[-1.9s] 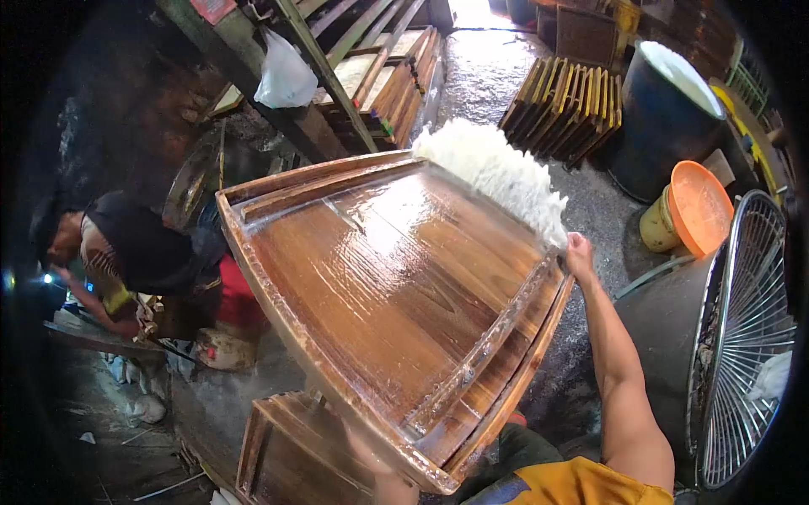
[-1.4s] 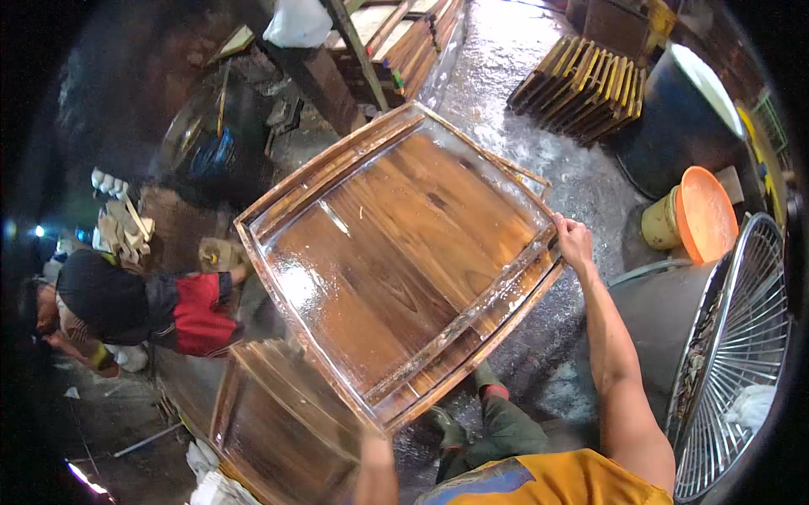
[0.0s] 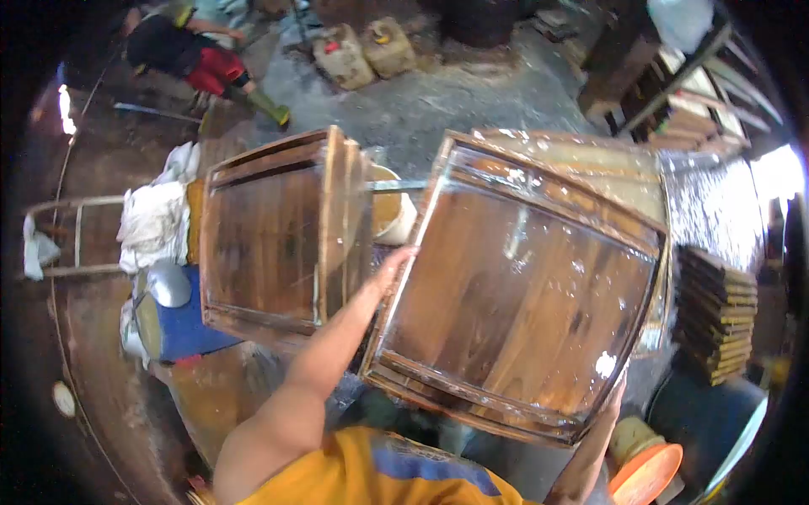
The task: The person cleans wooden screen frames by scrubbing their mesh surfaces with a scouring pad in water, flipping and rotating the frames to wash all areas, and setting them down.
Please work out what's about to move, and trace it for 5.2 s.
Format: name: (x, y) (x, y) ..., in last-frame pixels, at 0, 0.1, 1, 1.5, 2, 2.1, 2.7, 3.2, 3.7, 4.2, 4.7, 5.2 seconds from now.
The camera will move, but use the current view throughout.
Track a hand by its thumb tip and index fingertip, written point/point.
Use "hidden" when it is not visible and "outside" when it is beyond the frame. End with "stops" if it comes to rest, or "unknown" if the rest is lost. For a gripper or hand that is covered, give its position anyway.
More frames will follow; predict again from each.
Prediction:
brown wooden tray frame: (518, 290) (518, 287) (338, 235) (305, 231) (296, 228) (293, 229) (286, 223) (288, 221) (275, 232) (281, 240) (259, 246) (276, 238)
left hand: (413, 250)/(423, 251) (414, 248)/(424, 246) (213, 238)/(224, 232) (204, 256)/(203, 243) (199, 253)/(204, 247) (190, 251)/(197, 250) (199, 313)/(203, 313) (199, 314)/(200, 312) (198, 321)/(190, 303) (202, 320)/(196, 310) (180, 320)/(172, 309) (202, 307)/(199, 296)
right hand: (619, 364)/(606, 354) (617, 365)/(605, 354) (437, 276)/(431, 262) (333, 256)/(342, 257) (296, 252)/(306, 253) (295, 259)/(305, 261) (312, 349)/(315, 350) (321, 351)/(326, 345) (247, 338)/(253, 325) (259, 337)/(267, 326) (230, 339)/(236, 328) (266, 353)/(268, 352)

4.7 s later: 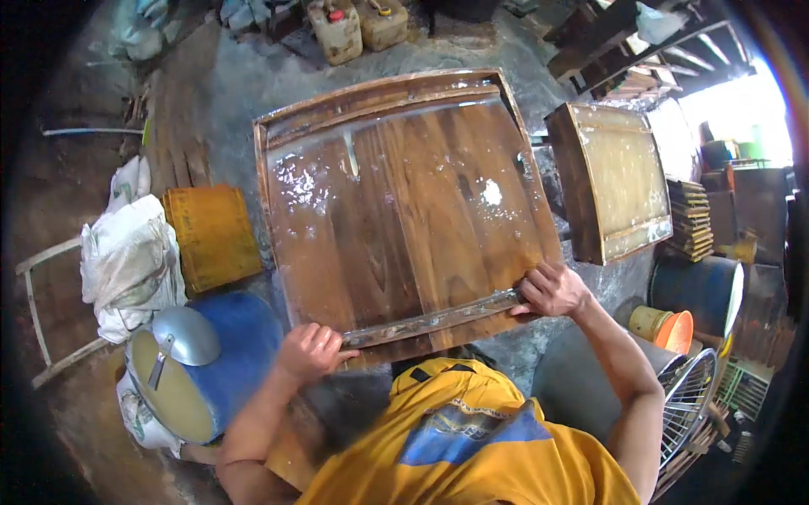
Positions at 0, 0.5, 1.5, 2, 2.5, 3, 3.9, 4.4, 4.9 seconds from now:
brown wooden tray frame: (404, 217) (420, 207) (389, 189) stops
steel wool scouring pad: hidden hidden hidden (550, 247) (675, 247) (645, 233) (659, 231) (653, 231) (612, 246)
left hand: (356, 354)/(331, 347) (404, 312)/(386, 300) (602, 194)/(582, 190) (594, 187)/(572, 182) (602, 194)/(581, 192) stops
right hand: (515, 310)/(529, 289) (559, 296)/(567, 290) (560, 260)/(559, 257) (547, 251)/(550, 246) (673, 249)/(680, 250) (651, 236)/(649, 236) (662, 232)/(665, 226) (650, 231)/(665, 225) (613, 248)/(626, 239)

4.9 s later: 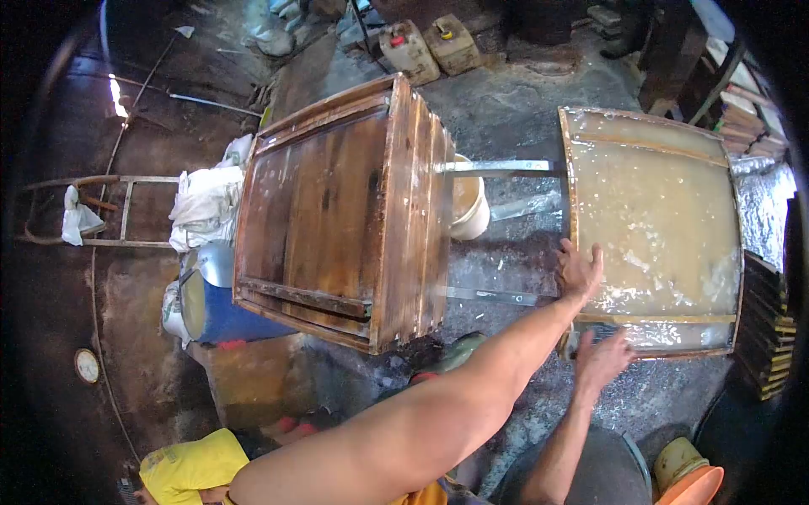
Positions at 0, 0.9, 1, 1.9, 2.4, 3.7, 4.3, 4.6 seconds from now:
steel wool scouring pad: (597, 333) (634, 338) (646, 334) (688, 334) (679, 335) (631, 337) (719, 289) (659, 288)
left hand: (597, 246)/(561, 240) (593, 242)/(564, 247) (592, 241)/(562, 245) (589, 240)/(558, 245) (592, 240)/(560, 246) (580, 234)/(551, 237) (579, 245)/(552, 241) (580, 245)/(558, 245)
right hand: (593, 337)/(624, 331) (606, 344)/(636, 332) (641, 344)/(669, 332) (700, 332)/(703, 328) (682, 337)/(686, 334) (619, 339)/(636, 327) (714, 307)/(722, 278) (653, 313)/(648, 287)

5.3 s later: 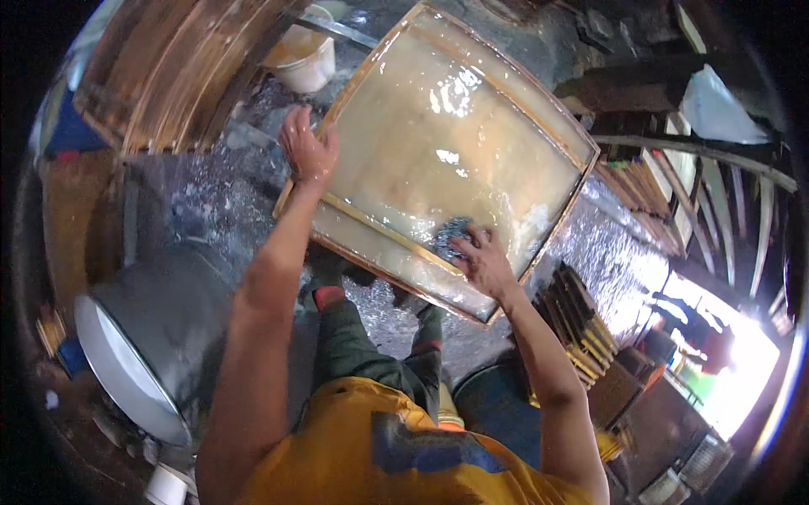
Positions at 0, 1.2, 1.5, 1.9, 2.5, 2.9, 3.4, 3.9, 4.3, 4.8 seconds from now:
steel wool scouring pad: (455, 240) (380, 222) (319, 225) (467, 274) (369, 223) (493, 301) (405, 178) (467, 100) (425, 188) (370, 101)
left hand: (329, 126)/(306, 108) (385, 269)/(381, 256) (377, 279)/(375, 265) (380, 258)/(360, 252) (371, 268)/(360, 260) (372, 265)/(359, 257) (372, 265)/(356, 259) (357, 214)/(311, 230) stops
right hand: (457, 261)/(454, 242) (384, 248)/(365, 233) (330, 229)/(313, 219) (468, 287)/(464, 262) (381, 230)/(370, 204) (504, 307)/(487, 286) (397, 193)/(405, 163) (450, 111)/(479, 91) (428, 205)/(421, 184) (357, 114)/(365, 99)

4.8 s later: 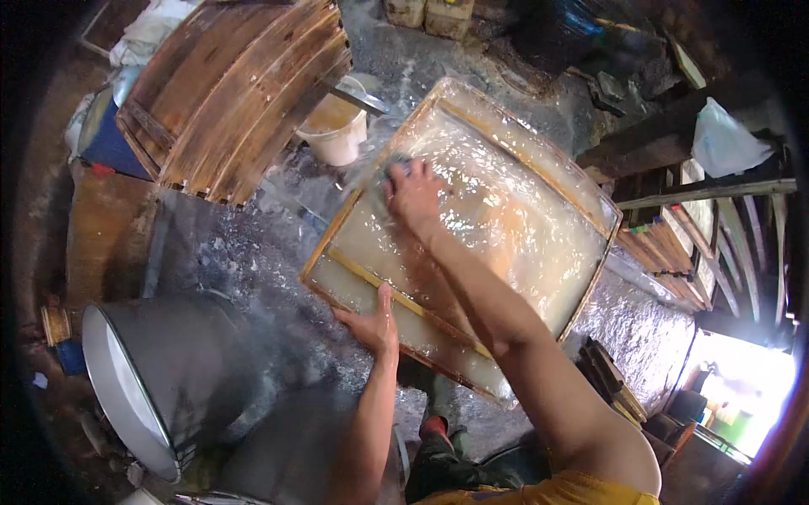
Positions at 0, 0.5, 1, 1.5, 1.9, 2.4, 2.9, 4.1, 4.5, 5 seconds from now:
steel wool scouring pad: (401, 173) (410, 278) (377, 257) (389, 257) (504, 336) (557, 278) (564, 236) (570, 224) (445, 119) (497, 160)
left hand: (383, 285)/(335, 295) (357, 296)/(338, 299) (359, 293)/(333, 300) (358, 295)/(339, 298) (356, 292)/(342, 301) (351, 293)/(340, 301) (375, 286)/(338, 298) (390, 290)/(325, 299) stops
right hand: (388, 186)/(395, 171) (407, 295)/(402, 278) (376, 268)/(372, 253) (376, 272)/(376, 258) (506, 350)/(504, 335) (551, 289)/(558, 276) (554, 236)/(565, 224) (566, 227)/(575, 218) (434, 125)/(439, 118) (490, 158)/(503, 153)

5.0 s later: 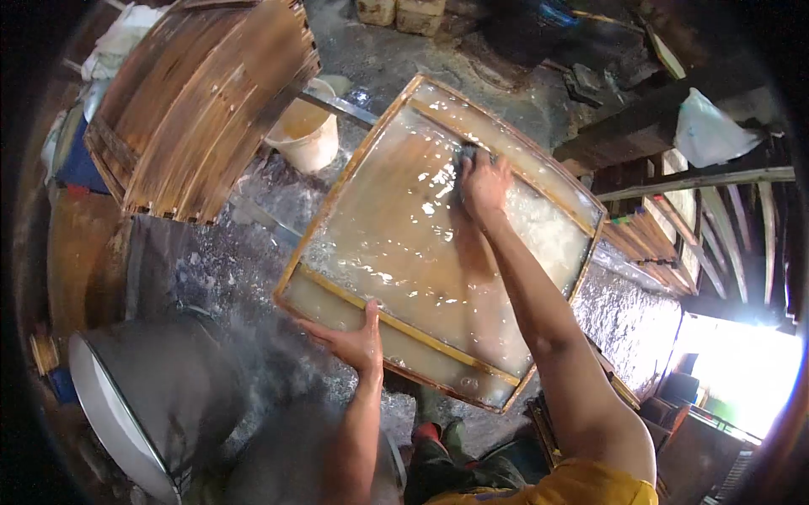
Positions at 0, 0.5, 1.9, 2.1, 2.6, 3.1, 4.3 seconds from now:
steel wool scouring pad: (474, 162) (372, 184) (501, 307) (560, 245) (528, 284) (512, 316) (552, 254)
left hand: (372, 304)/(299, 321) (373, 303)/(300, 322) (371, 307)/(303, 326) (416, 353)/(374, 363) (440, 377)/(422, 378) (442, 379)/(423, 383) (434, 376)/(425, 381)
right hand: (466, 159)/(480, 153) (370, 195)/(365, 178) (504, 323)/(501, 302) (555, 258)/(559, 237) (535, 295)/(529, 281) (515, 334)/(512, 314) (549, 265)/(552, 246)

